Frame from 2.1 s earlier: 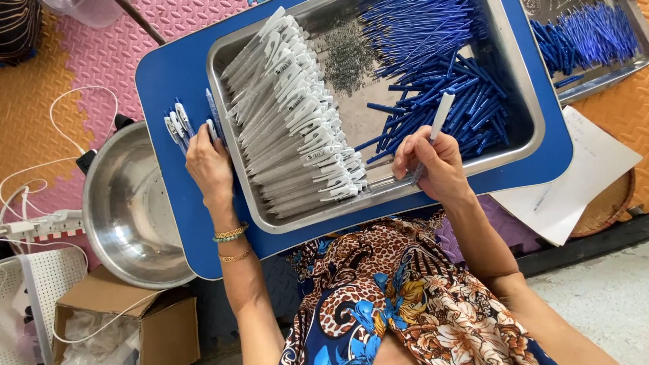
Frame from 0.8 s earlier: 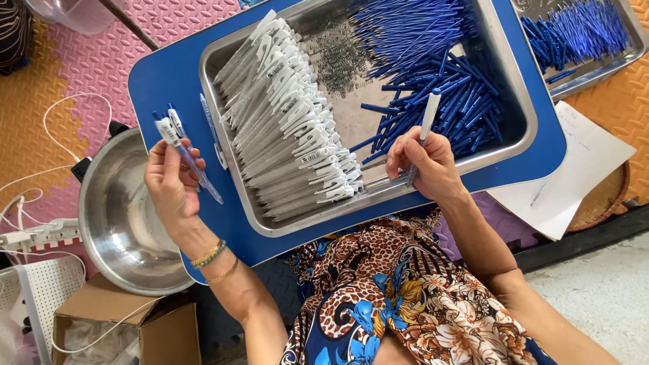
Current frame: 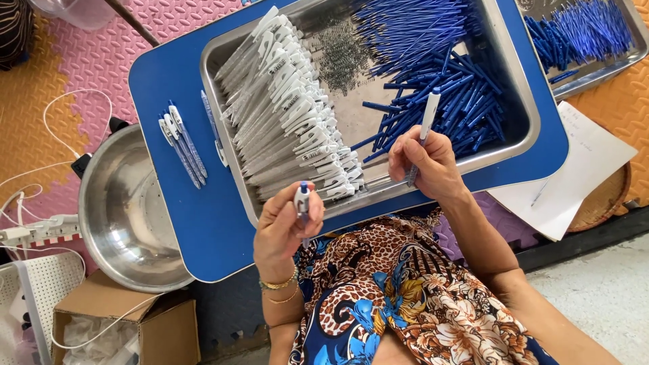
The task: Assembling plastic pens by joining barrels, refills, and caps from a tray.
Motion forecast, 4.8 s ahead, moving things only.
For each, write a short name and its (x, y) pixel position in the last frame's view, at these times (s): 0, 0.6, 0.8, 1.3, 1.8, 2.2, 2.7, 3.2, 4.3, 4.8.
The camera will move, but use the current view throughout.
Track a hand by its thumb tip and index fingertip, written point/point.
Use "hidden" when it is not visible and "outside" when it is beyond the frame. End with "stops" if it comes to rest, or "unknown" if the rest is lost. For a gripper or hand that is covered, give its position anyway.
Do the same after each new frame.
blue and white click pen: (423, 136) (428, 145) (415, 158) (386, 174) (391, 162) (391, 161) (383, 156) (409, 157) (461, 143) (437, 155)
blue and white click pen: (303, 211) (331, 203) (343, 202) (348, 202) (355, 200) (351, 207) (352, 193) (351, 187) (344, 179) (351, 173)
dark blue pen plunger: (304, 187) (340, 182) (356, 183) hidden hidden hidden hidden (371, 172) (346, 134) (353, 126)
left hand: (290, 203)/(303, 176) (320, 199)/(332, 171) (330, 200)/(345, 176) (342, 197)/(354, 172) (353, 197)/(360, 174) (354, 196)/(361, 164) (351, 187)/(363, 168) (353, 183)/(363, 181) (331, 165)/(339, 150) (339, 161)/(351, 146)
right hand: (408, 141)/(399, 151) (397, 161)/(388, 154) (384, 178)/(376, 161) (365, 183)/(362, 175) (375, 172)/(373, 171) (372, 169)/(372, 165) (369, 164)/(375, 169) (379, 159)/(380, 157) (472, 152)/(398, 151) (364, 168)/(374, 160)

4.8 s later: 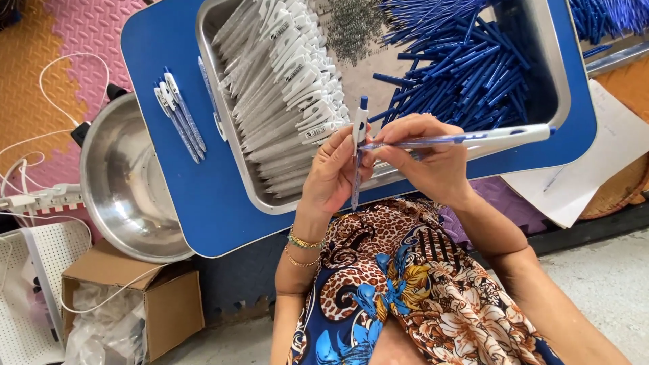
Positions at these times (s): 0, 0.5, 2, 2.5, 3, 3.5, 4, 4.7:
blue and white click pen: (456, 139) (453, 152) (454, 162) (455, 160) (453, 158) (452, 159) (477, 141) (444, 169)
dark blue pen plunger: (364, 102) (361, 103) (362, 88) (364, 94) (367, 99) (364, 100) (361, 92) (369, 93)
left hand: (347, 141)/(360, 124) (350, 143)/(360, 126) (346, 129)/(370, 120) (353, 134)/(368, 126) stops
right hand: (374, 151)/(386, 141) (370, 152)/(385, 146) (382, 152)/(395, 148) (378, 153)/(392, 148) (377, 155)/(389, 151) (376, 155)/(388, 151) (426, 139)/(410, 143) (372, 155)/(383, 150)

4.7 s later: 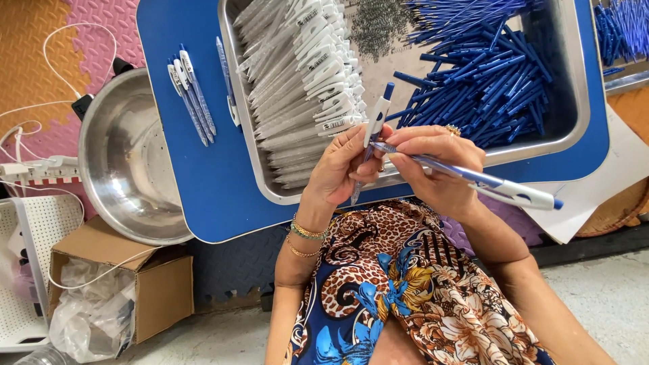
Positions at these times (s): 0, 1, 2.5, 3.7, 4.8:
blue and white click pen: (461, 173) (440, 148) (442, 168) (428, 177) (447, 171)
blue and white click pen: (370, 145) (365, 170) (350, 189) (357, 179) (359, 173)
dark blue pen plunger: (388, 91) hidden (394, 165) (384, 168) (401, 154)
left hand: (362, 128)/(384, 127) (371, 165)/(387, 146) (357, 188)/(375, 164) (376, 179)/(381, 160) (377, 170)/(387, 158)
right hand: (390, 153)/(401, 149) (399, 143)/(397, 142) (402, 164)/(393, 158) (397, 156)/(395, 147) (406, 152)/(404, 141)

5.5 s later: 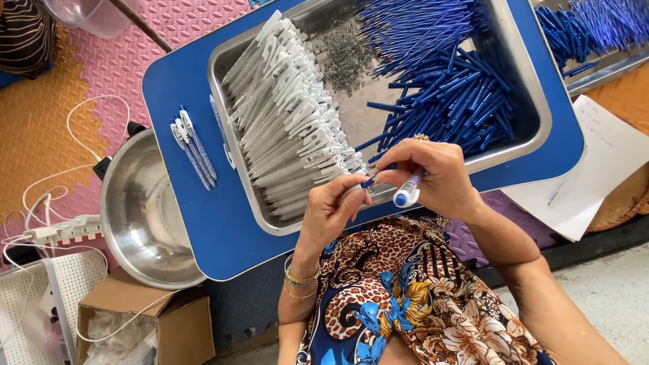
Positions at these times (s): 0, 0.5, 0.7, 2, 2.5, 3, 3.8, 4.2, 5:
blue and white click pen: (413, 185) (407, 177) (406, 172) (399, 140) (402, 154) (400, 169) (396, 174) (466, 103) (394, 100)
blue and white click pen: (348, 195) (351, 192) (349, 196) (347, 193) (344, 197) (342, 198) (340, 197) (339, 191) (329, 196)
left hand: (360, 190)/(368, 180) (362, 194)/(371, 176) (363, 197)/(370, 174) (359, 189)/(369, 169) (358, 195)/(369, 174) (358, 195)/(366, 180) (357, 193)/(362, 187) (352, 194)/(353, 169) (334, 186)/(343, 166)
right hand: (382, 174)/(381, 168) (381, 166)/(381, 165) (379, 162)/(379, 163) (380, 157)/(385, 154) (383, 173)/(389, 167) (386, 182)/(398, 177) (396, 177)/(399, 172) (459, 110)/(465, 106) (398, 108)/(396, 98)

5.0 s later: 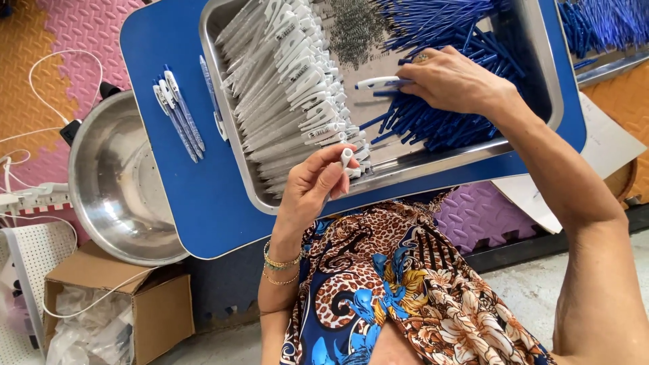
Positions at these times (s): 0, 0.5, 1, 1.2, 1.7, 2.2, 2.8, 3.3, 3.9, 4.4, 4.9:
blue and white click pen: (404, 81) (453, 82) (418, 87) (427, 65) (434, 51) (434, 64) (404, 111) (384, 160) (382, 167) (375, 171) (370, 172)
blue and white click pen: (335, 179) (331, 153) (322, 126) (314, 113) (316, 124) (317, 148) (316, 168) (322, 197) (326, 202) stops
left hand: (341, 169)/(351, 148) (371, 144)/(380, 128) (362, 113)/(368, 114) (365, 106)/(369, 96) (349, 104)/(378, 83) (356, 131)/(371, 108) (339, 162)/(358, 140) (349, 181)/(352, 186) (349, 185)/(358, 182) stops
right hand: (407, 90)/(405, 80) (415, 90)/(394, 106) (388, 97)/(372, 113) (393, 89)/(375, 93) (387, 98)/(388, 91) (378, 111)/(379, 103) (358, 147)/(358, 141) (348, 182)/(347, 173) (350, 182)/(350, 177) (352, 183)/(357, 179) (351, 183)/(356, 180)

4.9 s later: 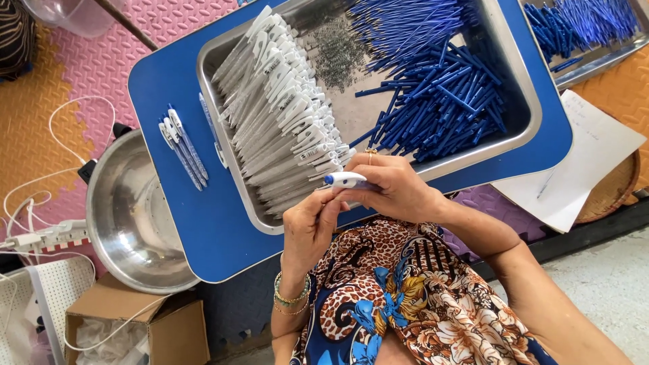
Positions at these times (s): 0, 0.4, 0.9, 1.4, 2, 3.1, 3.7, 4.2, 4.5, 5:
blue and white click pen: (356, 182) (368, 176) (373, 148) (348, 55) (340, 40) (359, 23) (362, 23) (352, 34) (353, 41) (364, 36)
blue and white click pen: (318, 214) (324, 216) (317, 190) (279, 121) (276, 103) (282, 86) (301, 104) (293, 116) stops
left hand: (337, 198)/(346, 193) (352, 203)/(353, 187) (344, 178)/(348, 162) (312, 117)/(306, 90) (307, 98)/(294, 75) (283, 99)/(266, 66) (316, 104)/(319, 69) (322, 111)/(318, 76) (322, 116)/(316, 82) (323, 116)/(319, 82)
right hand: (339, 194)/(344, 191) (346, 191)/(354, 187) (346, 165)/(362, 157) (327, 88)/(336, 84) (314, 73)/(325, 71) (328, 49)/(340, 48) (337, 61)/(346, 61) (331, 80)/(338, 74) (333, 90)/(334, 82) (335, 78)/(341, 73)

